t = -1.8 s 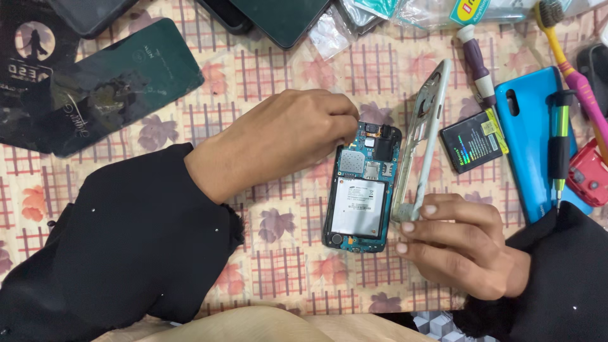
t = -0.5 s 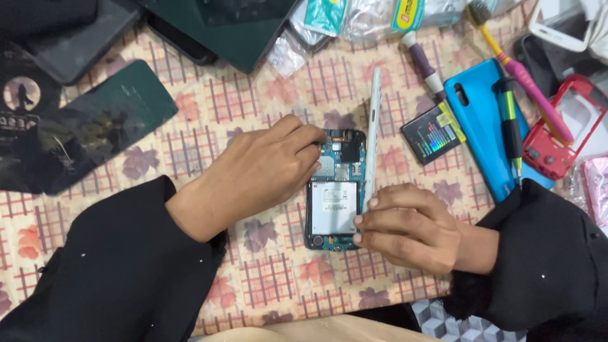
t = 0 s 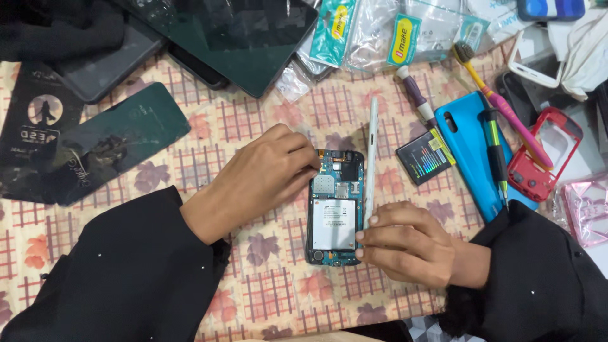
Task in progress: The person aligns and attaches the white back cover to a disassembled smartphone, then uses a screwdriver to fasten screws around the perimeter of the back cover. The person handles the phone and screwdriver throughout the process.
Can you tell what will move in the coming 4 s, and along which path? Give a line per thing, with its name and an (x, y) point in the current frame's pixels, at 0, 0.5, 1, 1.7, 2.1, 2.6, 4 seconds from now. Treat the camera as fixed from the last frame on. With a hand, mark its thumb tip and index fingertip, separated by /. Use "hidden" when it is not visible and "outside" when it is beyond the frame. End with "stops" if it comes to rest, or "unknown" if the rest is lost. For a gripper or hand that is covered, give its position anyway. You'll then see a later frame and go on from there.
white phone back cover: (371, 166) (369, 167) (370, 169) (357, 161) (354, 163) (354, 163) (382, 162)
disassembled smartphone: (335, 207) (335, 204) (336, 202) (326, 204) (324, 205) (323, 205) (334, 212)
left hand: (313, 175)/(312, 165) (318, 166)/(312, 157) (315, 163)/(309, 163) (315, 148)/(324, 134) (309, 164)/(318, 133) (309, 162)/(320, 137) (315, 171)/(320, 148)
right hand: (360, 250)/(362, 243) (363, 258)/(360, 247) (368, 257)/(359, 247) (351, 241)/(348, 237) (351, 238)/(346, 235) (359, 231)/(345, 224) (381, 228)/(398, 235)

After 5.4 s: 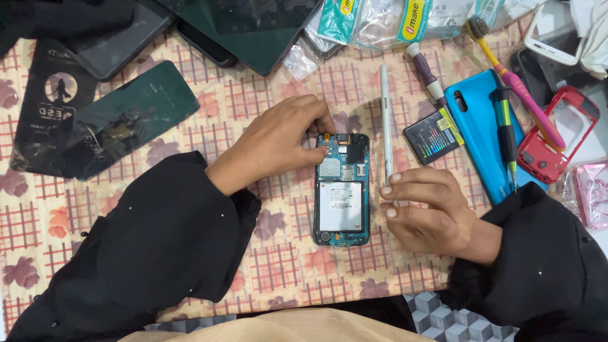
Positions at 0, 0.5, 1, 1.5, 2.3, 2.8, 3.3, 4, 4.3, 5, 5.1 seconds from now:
white phone back cover: (387, 133) (384, 131) (382, 134) (382, 133) (377, 136) (379, 138) (369, 147) (365, 156) stops
left hand: (326, 152)/(324, 130) (323, 150)/(323, 129) (322, 153)/(320, 133) (318, 155)/(315, 139) (318, 155)/(319, 135) (321, 158)/(319, 134) (317, 152)/(298, 134) (316, 107)/(300, 91) (300, 79)/(258, 29) (303, 87)/(261, 39) (302, 86)/(259, 45)
right hand: (382, 200)/(394, 207) (379, 203)/(388, 211) (374, 206)/(387, 215) (376, 207)/(388, 215) (375, 211)/(385, 216) (373, 212)/(385, 217) (370, 210)/(380, 215) (362, 221)/(374, 223) (362, 222)/(372, 222) stops

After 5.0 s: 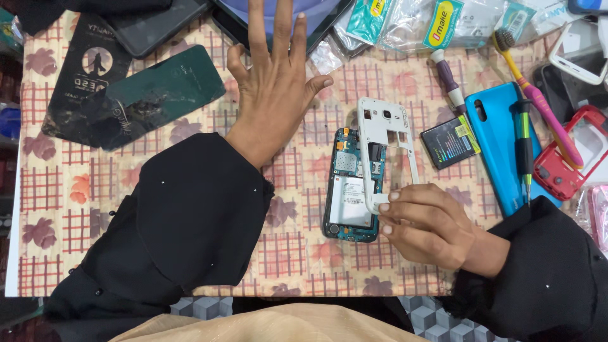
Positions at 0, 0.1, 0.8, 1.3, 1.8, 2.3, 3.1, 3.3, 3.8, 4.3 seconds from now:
white phone back cover: (388, 154) (388, 154) (392, 160) (374, 194) (374, 177) (371, 186) (364, 200) (363, 200) (373, 199) (382, 201)
disassembled smartphone: (351, 185) (351, 185) (351, 185) (351, 185) (373, 175) (372, 192) (365, 206) (365, 205) (378, 204) (387, 205)
left hand: (331, 78)/(295, 24) (330, 77)/(292, 31) (328, 49)/(297, 8) (379, 133)/(363, 106) (381, 128)/(362, 106) (371, 151)/(347, 134) (350, 166)/(345, 142) (348, 166)/(343, 145) (351, 168)/(346, 146) (365, 159)/(367, 155)
right hand: (376, 220)/(391, 220) (377, 222)/(390, 223) (382, 226)/(398, 223) (394, 286)/(363, 276) (366, 255)/(353, 222) (365, 248)/(344, 230) (389, 198)/(397, 175) (389, 190)/(394, 168) (387, 178)/(399, 161) (402, 180)/(406, 151)

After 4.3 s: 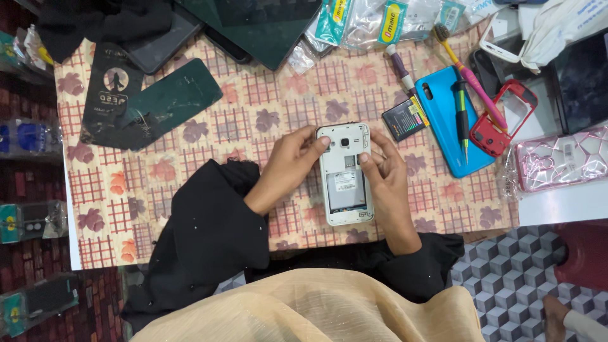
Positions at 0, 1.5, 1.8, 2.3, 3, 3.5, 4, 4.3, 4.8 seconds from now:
white phone back cover: (346, 174) (331, 183) (348, 196) (349, 213) (357, 227) (332, 182) (333, 177) (317, 171) (328, 175)
disassembled smartphone: (346, 178) (329, 188) (346, 188) (342, 203) (342, 199) (333, 188) (334, 182) (320, 176) (330, 181)
left hand: (329, 141)/(332, 137) (312, 172)/(313, 162) (321, 185)/(325, 176) (318, 199)/(329, 194) (326, 212)/(337, 208) (320, 180)/(315, 174) (324, 180)/(321, 178) (305, 171)/(306, 162) (335, 200)/(325, 189)
right hand: (359, 155)/(365, 131) (346, 175)/(346, 167) (352, 197)/(355, 182) (348, 204)/(355, 196) (363, 232)/(362, 216) (356, 188)/(351, 165) (353, 188)/(353, 177) (353, 198)/(345, 189) (363, 190)/(361, 184)

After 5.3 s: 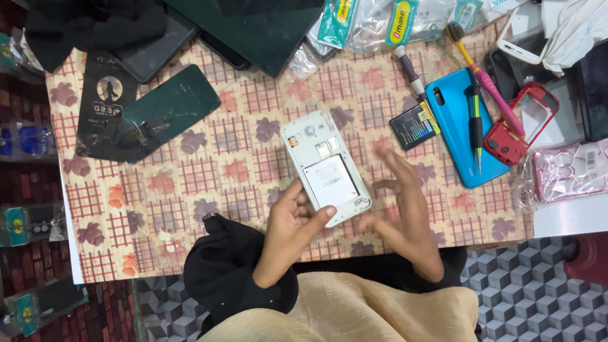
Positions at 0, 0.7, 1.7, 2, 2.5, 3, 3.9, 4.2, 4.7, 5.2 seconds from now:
white phone back cover: (326, 168) (341, 215) (365, 191) (352, 185) (343, 175) stops
disassembled smartphone: (328, 174) (344, 221) (364, 196) (350, 190) (342, 180) stops
green and black screwdriver: (476, 126) (476, 126) (476, 126) (476, 126) (476, 126) hidden hidden (482, 132) (466, 136) (413, 151)
purple and white screwdriver: (409, 72) (409, 72) (409, 72) (409, 72) (409, 72) (412, 81) (441, 86) (445, 96) stops
left hand: (333, 208)/(324, 174) (357, 253)/(363, 242) (339, 244)/(332, 242) (283, 168)/(290, 156) (281, 139)/(280, 133) (287, 146)/(282, 138) (315, 178)/(309, 174) (312, 178)/(308, 168) (316, 186)/(313, 163) (318, 187)/(318, 165)
right hand: (354, 215)/(360, 189) (372, 261)/(383, 245) (362, 240)/(354, 229) (354, 232)/(343, 219) (363, 234)/(338, 204) (422, 95)/(421, 53) (443, 104)/(438, 65) (466, 107)/(484, 70) (457, 129)/(505, 110) (388, 170)/(422, 147)

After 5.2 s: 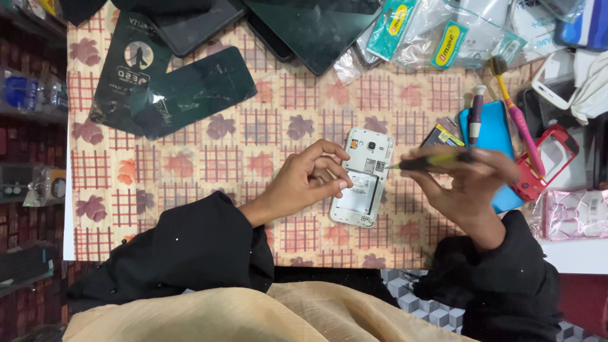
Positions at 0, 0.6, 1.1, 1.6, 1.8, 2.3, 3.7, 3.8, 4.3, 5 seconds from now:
green and black screwdriver: (442, 161) (432, 206) (429, 210) (421, 212) (396, 225) (388, 229) (380, 229) (379, 221) (379, 245) (376, 249)
left hand: (341, 184)/(344, 161) (349, 192)/(352, 166) (349, 195)/(354, 170) (345, 181)/(349, 165) (336, 167)/(340, 159) (338, 168)/(342, 161) (328, 217)/(340, 198) (329, 216)/(339, 198) (326, 151)/(334, 139) (339, 150)/(336, 135)
right hand: (415, 176)/(460, 157) (422, 228)/(414, 200) (452, 222)/(409, 203) (428, 228)/(398, 206) (414, 230)/(380, 220) (377, 232)/(369, 220) (372, 230)/(374, 216) (379, 234)/(397, 219) (396, 259)/(370, 232) (389, 254)/(374, 237)

